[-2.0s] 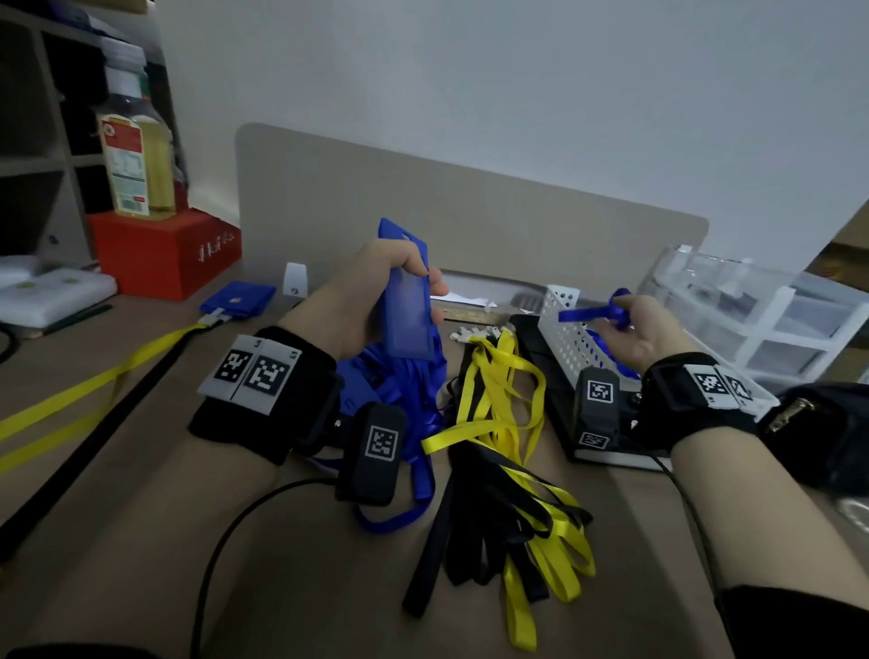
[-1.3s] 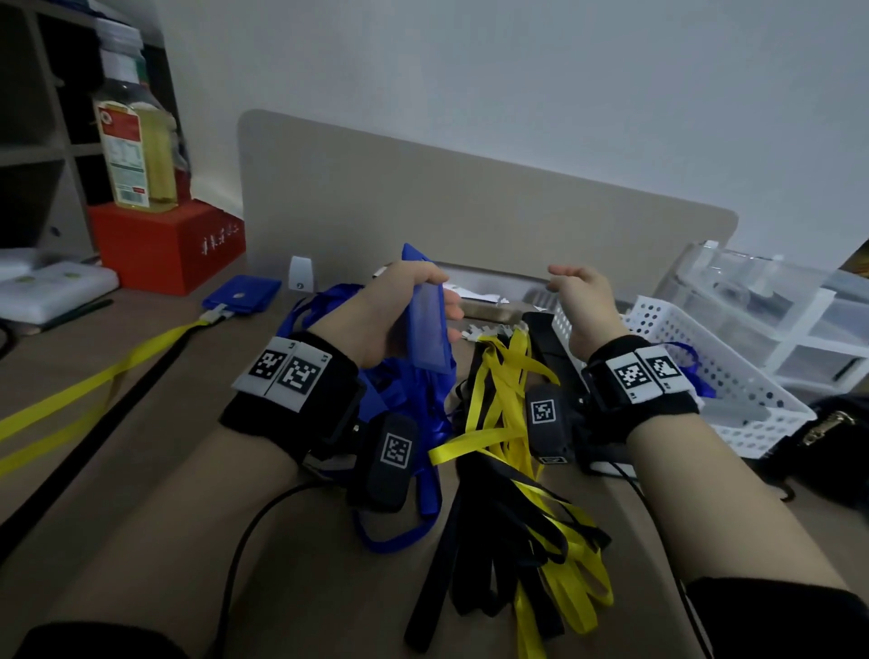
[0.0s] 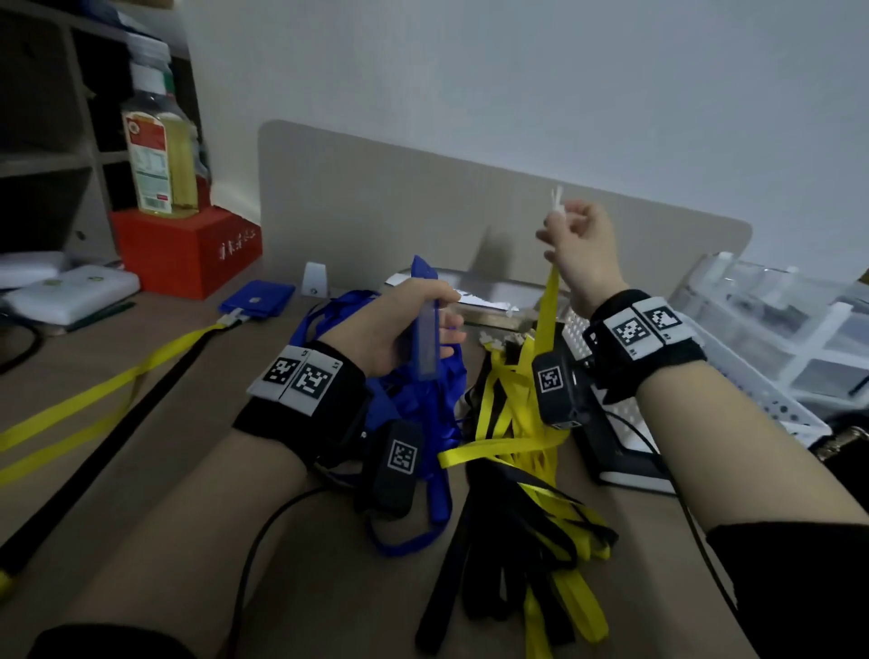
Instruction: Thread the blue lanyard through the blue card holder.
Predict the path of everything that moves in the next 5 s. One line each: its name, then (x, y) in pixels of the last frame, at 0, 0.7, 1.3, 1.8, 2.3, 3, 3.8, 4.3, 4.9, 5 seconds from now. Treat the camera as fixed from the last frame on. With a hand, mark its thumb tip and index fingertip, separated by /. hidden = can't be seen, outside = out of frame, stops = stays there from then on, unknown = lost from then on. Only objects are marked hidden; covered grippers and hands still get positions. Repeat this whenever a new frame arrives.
blue card holder: (425, 323) (437, 340) (431, 342) (432, 356) (423, 374) (428, 376) (427, 382) (434, 371) (423, 366) (418, 362)
yellow lanyard: (543, 333) (501, 395) (501, 398) (494, 395) (497, 410) (494, 406) (494, 410) stops
left hand: (462, 297)/(457, 306) (455, 304)/(460, 329) (442, 295)/(450, 329) (454, 308)/(451, 342) (460, 324)/(444, 346) (467, 330)/(444, 353) (457, 327)/(427, 357) (467, 311)/(436, 343) (457, 318)/(449, 347) (452, 319)/(437, 340)
right hand: (554, 212)/(558, 208) (470, 291)/(458, 301) (451, 318)/(449, 300) (457, 291)/(440, 330) (448, 321)/(440, 331) (471, 299)/(461, 308) (463, 324)/(464, 326) (475, 326)/(479, 320) (464, 323)/(478, 322) (462, 324)/(476, 318)

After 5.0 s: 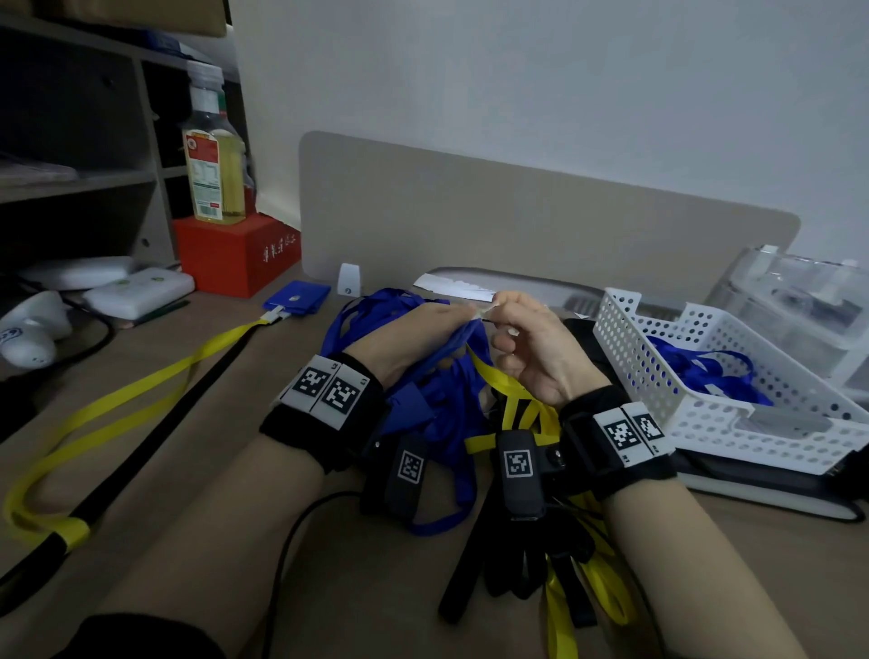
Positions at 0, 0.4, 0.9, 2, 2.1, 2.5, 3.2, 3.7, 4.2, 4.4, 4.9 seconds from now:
blue card holder: (444, 351) (440, 350) (442, 330) (437, 327) (437, 326) (439, 324) (431, 329) (426, 326) (430, 336) (434, 333) (505, 259)
yellow lanyard: (513, 398) (512, 397) (513, 393) (506, 398) (508, 395) (505, 393) (499, 394) (496, 397) (502, 412) (498, 406) (496, 382)
left hand: (477, 310)/(462, 329) (478, 301)/(469, 329) (437, 276)/(441, 272) (430, 260)/(428, 234) (429, 258)/(427, 231) (429, 257)/(428, 228) (424, 260)/(420, 224) (418, 258)/(411, 220) (452, 280)/(453, 234) (451, 269)/(450, 230) (471, 278)/(472, 326)
right hand: (488, 315)/(501, 309) (489, 310)/(493, 317) (481, 310)/(485, 307) (462, 314)/(465, 315) (462, 315)/(466, 316) (468, 312)/(467, 314) (455, 322)/(457, 318) (460, 322)/(445, 321) (437, 318)/(445, 353) (435, 324)/(432, 344) (494, 287)/(483, 280)

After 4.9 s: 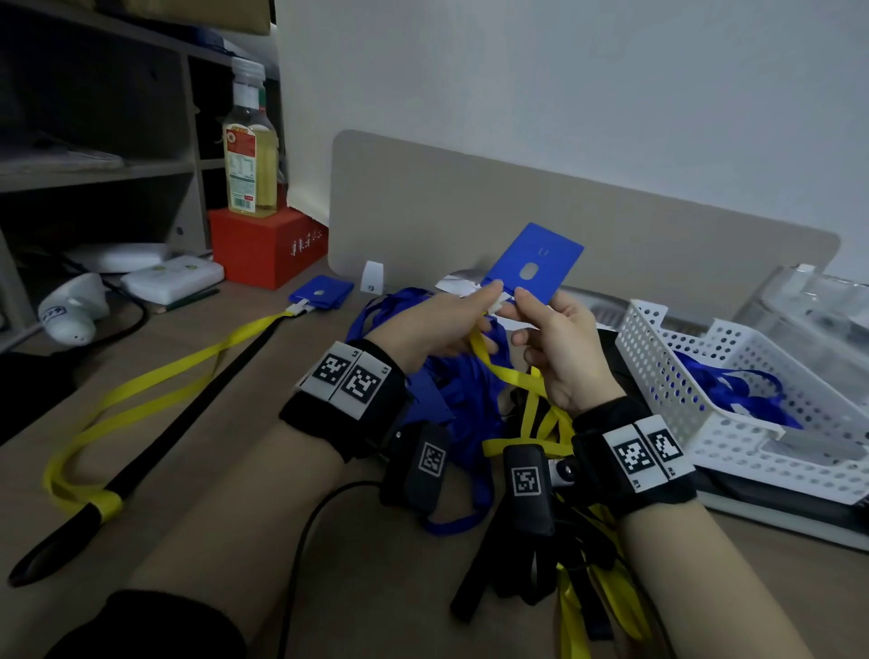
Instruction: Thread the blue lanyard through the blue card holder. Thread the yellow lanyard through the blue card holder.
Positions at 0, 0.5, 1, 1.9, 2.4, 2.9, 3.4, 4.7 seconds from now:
blue card holder: (534, 265) (528, 247) (385, 233) (316, 281) (308, 285) (315, 289) stops
yellow lanyard: (523, 387) (447, 373) (156, 342) (153, 384) (150, 420) (174, 404) stops
left hand: (499, 282)/(497, 330) (462, 262)/(464, 296) (288, 220)/(281, 254) (193, 366)/(187, 386) (112, 441)/(145, 417) (234, 361)/(246, 354) (427, 369)/(413, 370) (436, 304)/(457, 289)
right hand: (521, 292)/(510, 284) (517, 272)/(513, 275) (380, 253)/(380, 257) (307, 289)/(326, 297) (308, 279)/(332, 293) (325, 280)/(327, 281) (428, 292)/(420, 300) (476, 305)/(471, 331)

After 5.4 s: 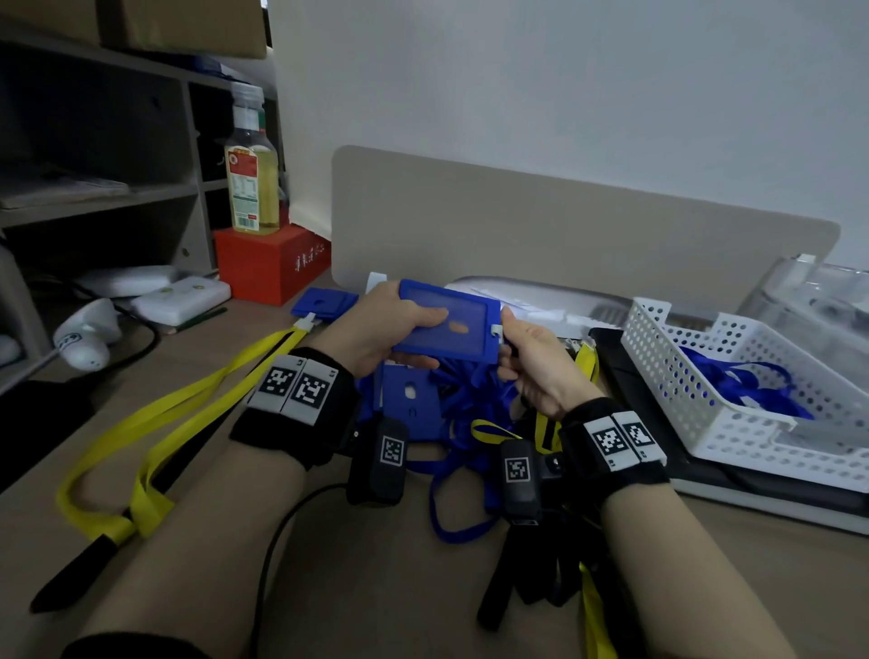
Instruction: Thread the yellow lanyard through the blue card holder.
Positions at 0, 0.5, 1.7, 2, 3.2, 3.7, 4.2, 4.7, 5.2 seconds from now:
blue card holder: (449, 323) (440, 319) (432, 232) (430, 230) (542, 297) (526, 303) (493, 295) (469, 294) (482, 288)
blue lanyard: (494, 387) (480, 371) (480, 346) (459, 349) (721, 370) (743, 376) stops
yellow lanyard: hidden hidden hidden hidden hidden hidden hidden (554, 398) (555, 366)
left hand: (448, 310)/(452, 306) (435, 318)/(442, 322) (397, 230)/(445, 238) (393, 229)/(442, 245) (517, 279)/(555, 303) (515, 293)/(524, 298) (486, 287)/(491, 288) (458, 284)/(469, 286) (459, 285)/(428, 261)
right hand: (502, 306)/(495, 335) (495, 293)/(500, 333) (513, 300)/(500, 299) (445, 311)/(424, 332) (706, 313)/(704, 312) (666, 308)/(674, 310) (555, 346)/(557, 345) (537, 344)/(557, 347) (580, 275)/(578, 281)

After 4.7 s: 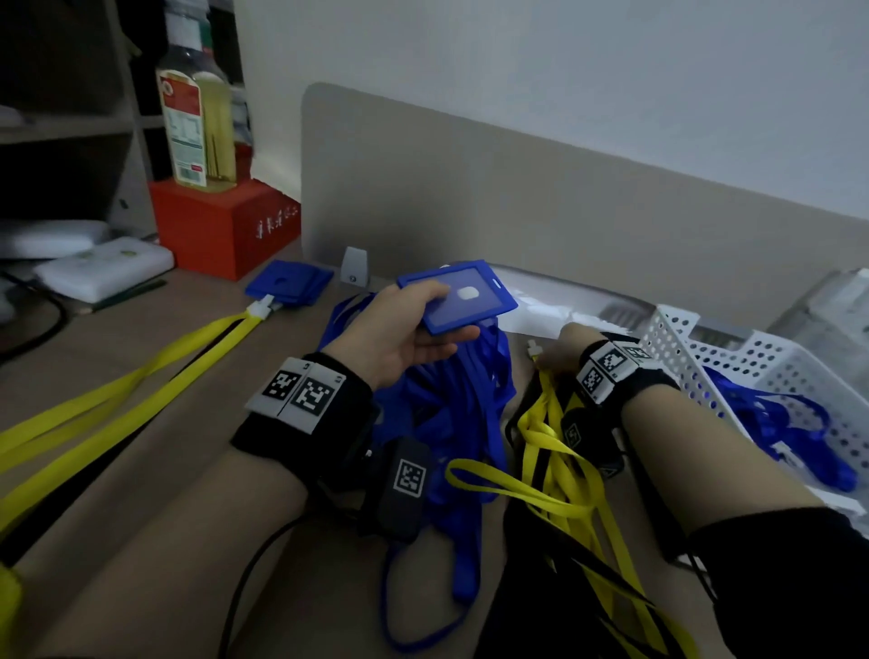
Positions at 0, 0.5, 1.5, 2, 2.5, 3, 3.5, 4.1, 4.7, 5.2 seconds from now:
blue card holder: (459, 296) (476, 292) (482, 355) (475, 343) (474, 302) (484, 311) (489, 310) (502, 317) (471, 298) (472, 301)
yellow lanyard: (550, 414) (557, 391) (542, 463) (536, 472) (517, 448) (516, 443) (519, 449) (528, 454) (531, 446) (526, 447)
left hand: (447, 283)/(460, 286) (446, 288)/(409, 250) (492, 306)/(483, 336) (488, 298)/(499, 324) (498, 316)/(493, 324) (493, 328)/(479, 345) (488, 330)/(491, 337) (514, 336)/(495, 356) (457, 267)/(461, 223) (453, 270)/(458, 226)
right hand: (537, 351)/(558, 355) (602, 282)/(598, 289) (513, 322)/(501, 350) (500, 324)/(479, 287) (499, 316)/(497, 336) (513, 333)/(517, 350) (499, 335)/(511, 349) (511, 338)/(525, 356) (565, 323)/(568, 326) (555, 318)/(555, 322)

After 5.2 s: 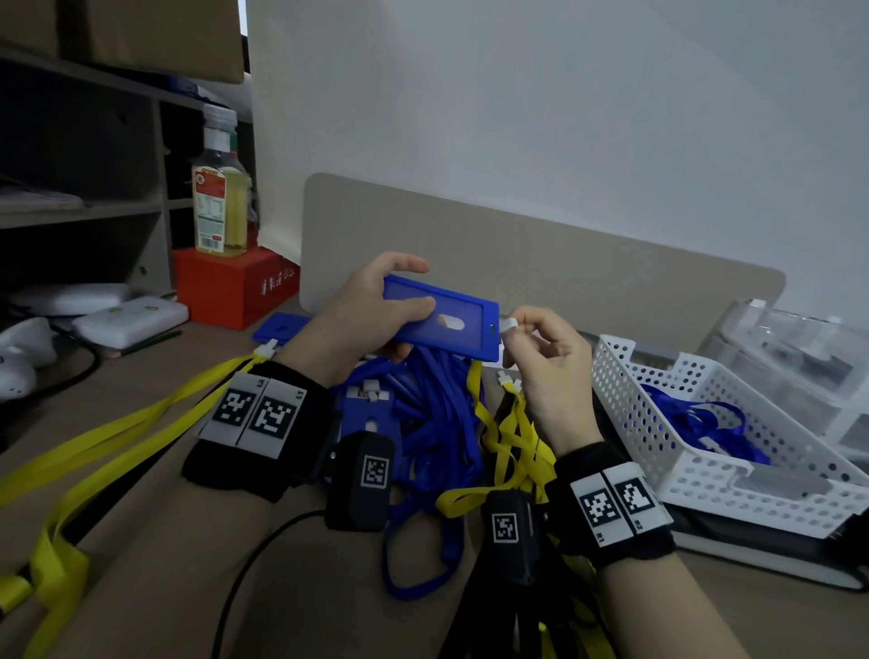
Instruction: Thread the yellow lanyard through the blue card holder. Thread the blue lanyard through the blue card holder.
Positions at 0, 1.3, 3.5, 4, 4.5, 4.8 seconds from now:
blue card holder: (444, 319) (444, 343) (283, 313) (282, 322) (281, 329) (279, 329)
yellow lanyard: (492, 428) (490, 444) (45, 387) (56, 449) (62, 444) (62, 444)
left hand: (429, 297)/(431, 267) (446, 318)/(436, 284) (137, 302)/(132, 348) (76, 439)/(68, 470) (60, 410)/(19, 430) (160, 356)/(160, 376)
right hand: (506, 330)/(504, 329) (488, 330)/(484, 318) (293, 329)/(295, 327) unknown

